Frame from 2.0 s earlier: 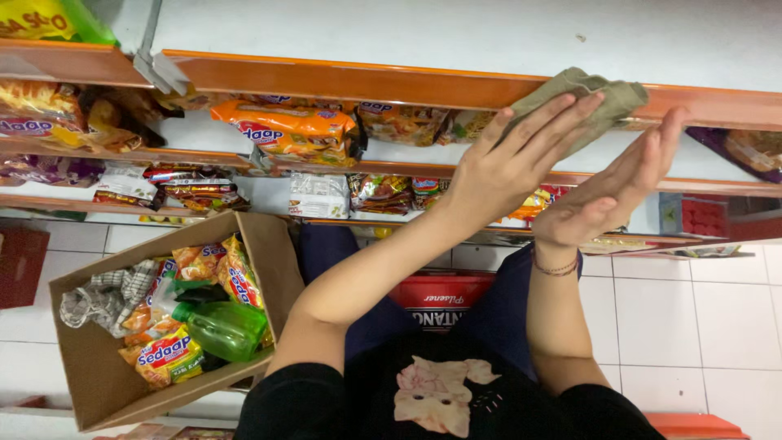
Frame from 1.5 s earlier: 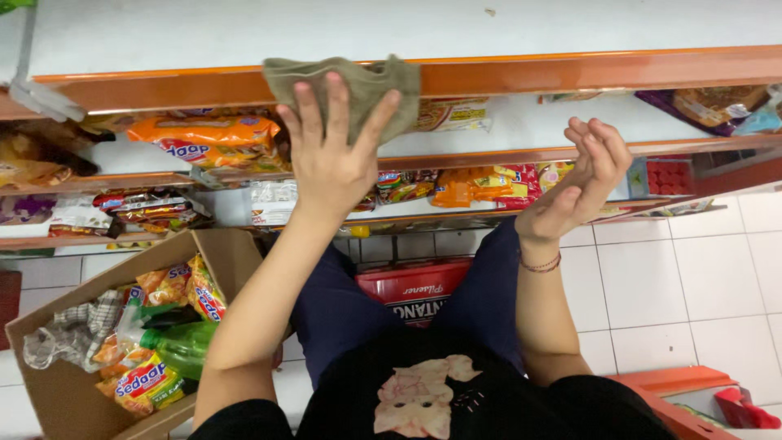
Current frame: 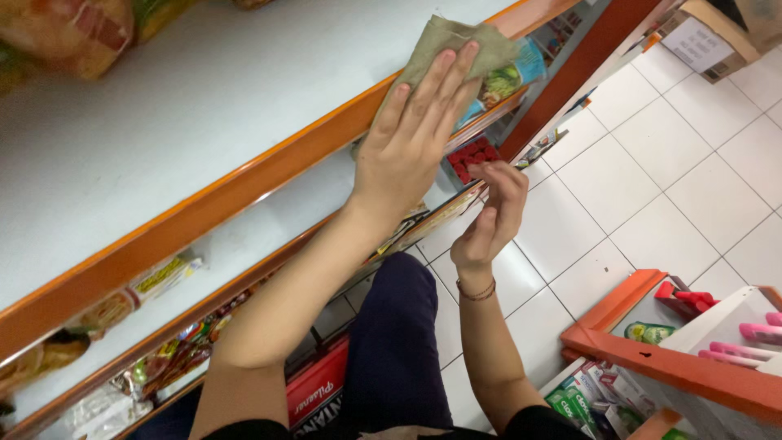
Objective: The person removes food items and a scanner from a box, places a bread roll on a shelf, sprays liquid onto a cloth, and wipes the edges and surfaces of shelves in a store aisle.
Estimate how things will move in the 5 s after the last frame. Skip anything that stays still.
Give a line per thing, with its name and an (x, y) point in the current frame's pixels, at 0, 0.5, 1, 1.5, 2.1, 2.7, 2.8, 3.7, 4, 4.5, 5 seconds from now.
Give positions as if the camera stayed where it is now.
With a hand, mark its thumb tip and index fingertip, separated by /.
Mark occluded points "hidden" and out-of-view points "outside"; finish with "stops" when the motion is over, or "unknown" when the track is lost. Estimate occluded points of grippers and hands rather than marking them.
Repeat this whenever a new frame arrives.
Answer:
olive green cloth: (450, 67) (506, 28) (513, 31) (328, 150) (155, 183) outside outside outside outside outside outside
left hand: (440, 116)/(459, 73) (489, 77)/(509, 31) (467, 93)/(461, 91) (337, 181)/(346, 147) (192, 218)/(201, 168) outside outside outside outside outside outside
right hand: (495, 206)/(486, 169) (489, 184)/(480, 159) (480, 185)/(475, 162) (460, 182)/(450, 154) (328, 218)/(321, 186) (98, 302)/(92, 258) (62, 323)/(56, 277) outside outside outside outside

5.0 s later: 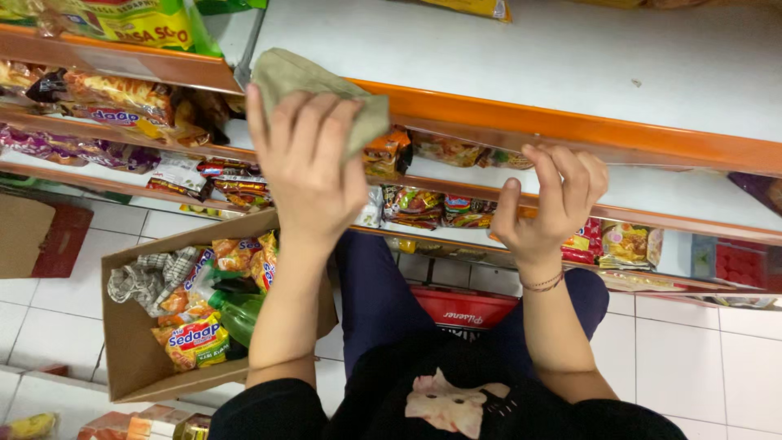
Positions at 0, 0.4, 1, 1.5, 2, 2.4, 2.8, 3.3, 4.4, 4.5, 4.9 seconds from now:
olive green cloth: (318, 98) (431, 117) (490, 130) (607, 148) (683, 160) (587, 152) (568, 151) (754, 195) outside outside outside
left hand: (347, 140)/(351, 102) (428, 152)/(449, 113) (500, 173)/(523, 127) (621, 186)/(659, 138) (683, 203)/(732, 169) (578, 181)/(606, 164) (557, 187)/(588, 168) (717, 230)/(778, 211) outside outside outside
right hand: (516, 180)/(527, 151) (518, 188)/(533, 156) (550, 194)/(557, 173) (663, 213)/(671, 199) (712, 236)/(720, 227) (683, 232)/(692, 222) (684, 239)/(695, 228) (764, 291)/outside outside outside outside

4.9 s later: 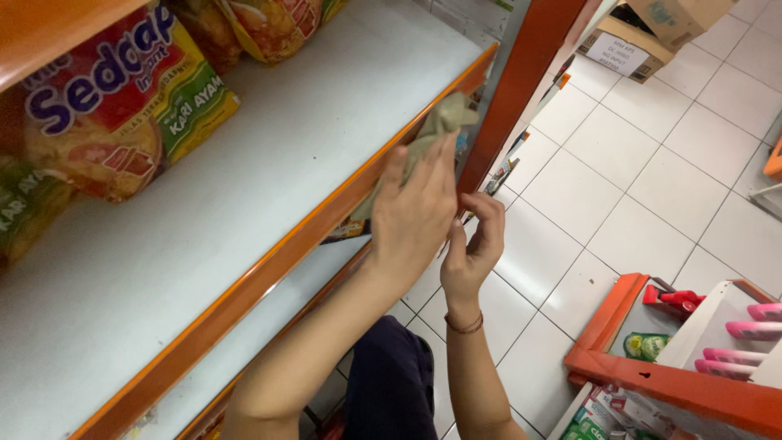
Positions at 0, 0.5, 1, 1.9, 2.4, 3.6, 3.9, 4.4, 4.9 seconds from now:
olive green cloth: (437, 132) (253, 247) (184, 266) outside outside outside outside hidden hidden
left hand: (437, 179)/(442, 135) (289, 264)/(284, 229) (224, 286)/(222, 247) outside outside outside outside outside outside
right hand: (456, 223)/(460, 201) (433, 222)/(436, 201) (357, 265)/(355, 248) outside outside outside outside outside outside

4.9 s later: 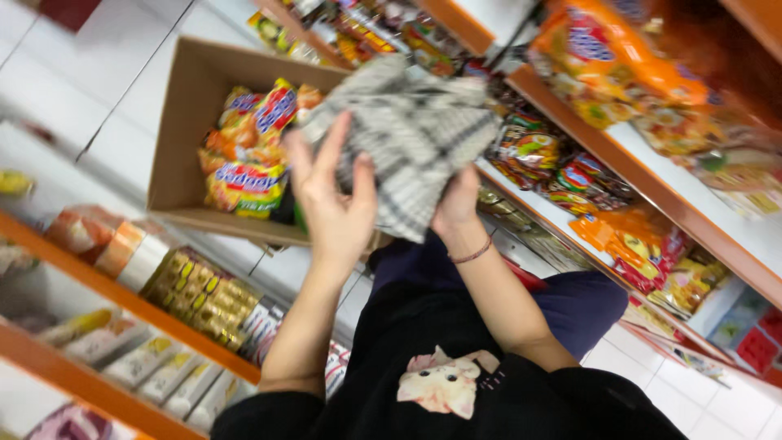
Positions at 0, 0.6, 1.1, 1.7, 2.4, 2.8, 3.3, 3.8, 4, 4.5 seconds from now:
black and white checkered cloth: (403, 141) (689, 49) outside outside outside outside outside outside outside outside
left hand: (362, 160)/(344, 108) (634, 123)/(722, 43) outside outside outside outside outside outside outside outside
right hand: (458, 144)/(423, 122) outside outside outside outside outside outside outside outside outside

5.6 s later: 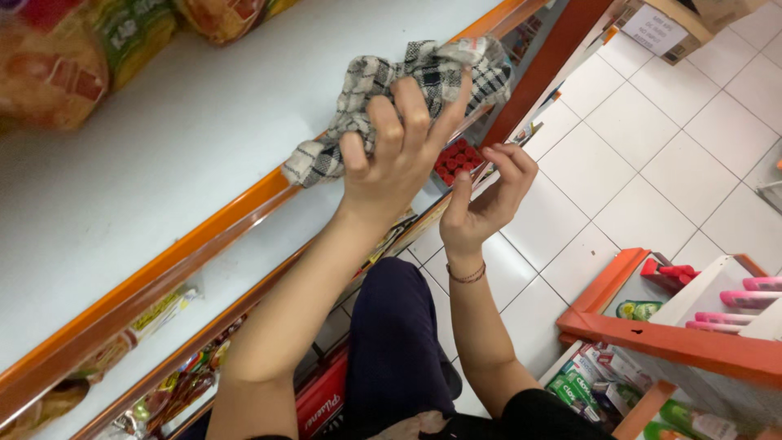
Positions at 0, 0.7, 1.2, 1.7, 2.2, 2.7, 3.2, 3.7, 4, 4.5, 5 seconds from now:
black and white checkered cloth: (397, 100) (454, 56) (491, 16) (490, 36) (445, 4) (207, 163) (239, 167) outside outside outside outside
left hand: (423, 113)/(455, 71) (484, 63)/(524, 18) (509, 29)/outside (529, 101)/(528, 99) (492, 35)/(494, 1) (301, 167)/(289, 165) (287, 206)/(285, 197) outside outside outside outside
right hand: (462, 168)/(485, 153) (467, 166)/(482, 148) (472, 165)/(485, 146) (497, 153)/(514, 135) (481, 148)/(498, 128) (461, 157)/(475, 138) (331, 207)/(331, 187) (127, 299)/(103, 289) outside outside outside

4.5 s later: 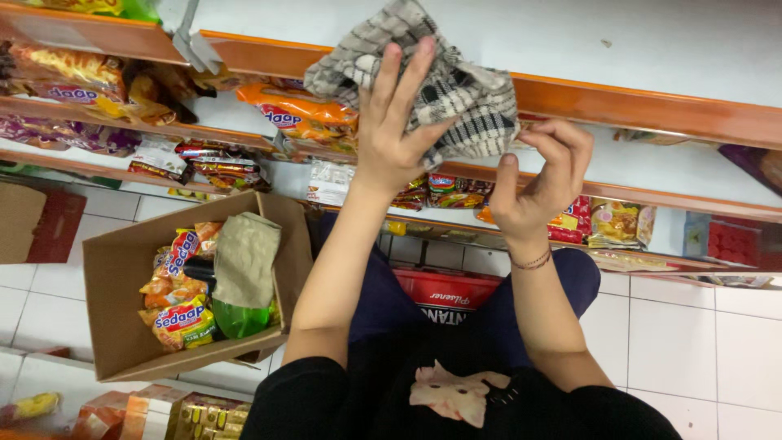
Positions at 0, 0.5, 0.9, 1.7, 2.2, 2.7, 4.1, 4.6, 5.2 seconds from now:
olive green cloth: (246, 259) (246, 259) (246, 259) (224, 251) (231, 233) (203, 231) (449, 180) (427, 160) (591, 200)
black and white checkered cloth: (422, 88) (324, 112) (327, 219) (339, 296) (330, 301) (327, 314) stops
left hand: (445, 121)/(454, 115) (335, 107)/(317, 88) (319, 233)/(269, 219) (252, 273)/(238, 260) (246, 263)/(238, 251) (178, 256)/(182, 246) (429, 207)/(438, 180) (423, 186)/(449, 177) (582, 229)/(619, 222)
right hand: (512, 150)/(525, 135) (509, 155)/(522, 140) (428, 210)/(430, 195) (328, 289)/(324, 263) (312, 272)/(309, 250) (342, 244)/(338, 227) (462, 198)/(458, 178) (525, 225)/(531, 210) (610, 261)/(617, 254)

